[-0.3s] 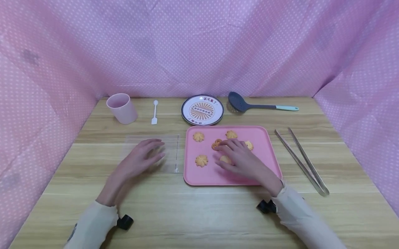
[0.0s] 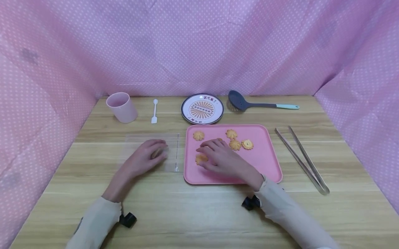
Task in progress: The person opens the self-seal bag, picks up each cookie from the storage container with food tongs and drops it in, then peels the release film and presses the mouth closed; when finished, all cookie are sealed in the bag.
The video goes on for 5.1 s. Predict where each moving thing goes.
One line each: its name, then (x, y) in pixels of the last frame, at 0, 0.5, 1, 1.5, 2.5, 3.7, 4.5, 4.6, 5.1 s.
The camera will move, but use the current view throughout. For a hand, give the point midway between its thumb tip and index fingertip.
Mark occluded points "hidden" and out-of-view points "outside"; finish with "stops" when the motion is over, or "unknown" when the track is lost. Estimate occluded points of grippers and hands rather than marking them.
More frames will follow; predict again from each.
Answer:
right hand: (197, 159) (178, 161) (173, 162) (172, 163) (176, 158) (245, 150) (293, 149) (297, 150) (305, 156)

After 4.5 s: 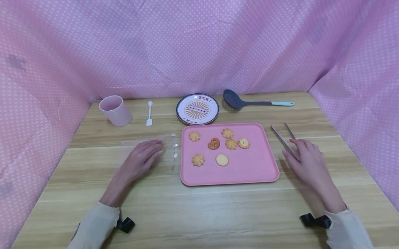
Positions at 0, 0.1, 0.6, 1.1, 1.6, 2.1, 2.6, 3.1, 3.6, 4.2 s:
metal food tongs: (295, 151) (295, 151) (299, 156) (300, 157) (300, 157) (298, 156) (294, 152) (286, 152) (269, 148) (248, 147)
right hand: (289, 146) (293, 147) (302, 153) (300, 154) (300, 154) (300, 154) (296, 152) (286, 150) (269, 149) (246, 150)

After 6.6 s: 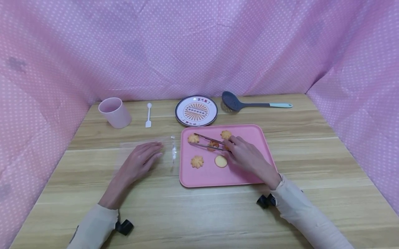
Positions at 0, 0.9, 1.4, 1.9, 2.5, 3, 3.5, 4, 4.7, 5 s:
metal food tongs: (223, 147) (218, 148) (210, 151) (202, 154) (194, 156) (187, 157) (186, 157) (201, 155) (228, 152) (236, 153)
golden flower-shaped cookie: (193, 139) (188, 141) (179, 146) (169, 150) (162, 153) (160, 155) (158, 157) stops
right hand: (222, 149) (218, 151) (208, 154) (201, 156) (191, 159) (184, 159) (182, 160) (199, 158) (227, 154) (235, 155)

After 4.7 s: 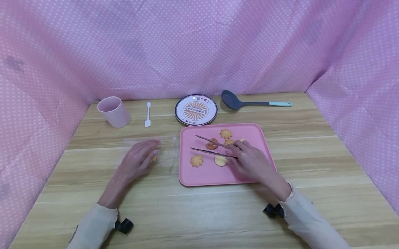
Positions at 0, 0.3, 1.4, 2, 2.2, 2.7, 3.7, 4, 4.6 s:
metal food tongs: (228, 151) (236, 151) (246, 154) (246, 153) (247, 153) (243, 152) (216, 151) (207, 153) (197, 155)
brown pretzel-shaped cookie: (213, 144) (213, 144) (213, 144) (212, 143) (213, 143) (209, 142) (181, 146) (172, 149) (162, 152)
right hand: (227, 153) (235, 154) (247, 156) (248, 155) (248, 155) (243, 154) (216, 155) (206, 156) (195, 158)

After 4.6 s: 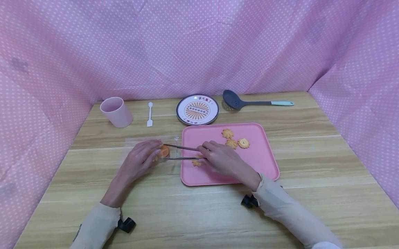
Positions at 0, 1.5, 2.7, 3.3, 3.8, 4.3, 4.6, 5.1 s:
metal food tongs: (198, 154) (186, 156) (223, 149) (242, 147) (254, 146) (258, 147) stops
brown pretzel-shaped cookie: (163, 151) hidden (154, 163) stops
right hand: (196, 157) (184, 159) (223, 152) (242, 150) (255, 149) stops

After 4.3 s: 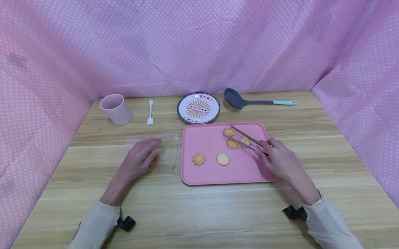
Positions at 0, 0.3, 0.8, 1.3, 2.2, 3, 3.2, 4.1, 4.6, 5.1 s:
metal food tongs: (259, 147) (259, 147) (260, 147) (258, 147) (258, 147) (253, 147) (250, 147) (232, 149) (220, 151) (210, 154)
golden flower-shaped cookie: (229, 132) (229, 132) (228, 133) (226, 133) (225, 134) (220, 135) (217, 135) (198, 140) (186, 144) (175, 148)
right hand: (260, 150) (259, 149) (259, 151) (258, 150) (257, 152) (254, 151) (251, 151) (232, 151) (219, 155) (209, 156)

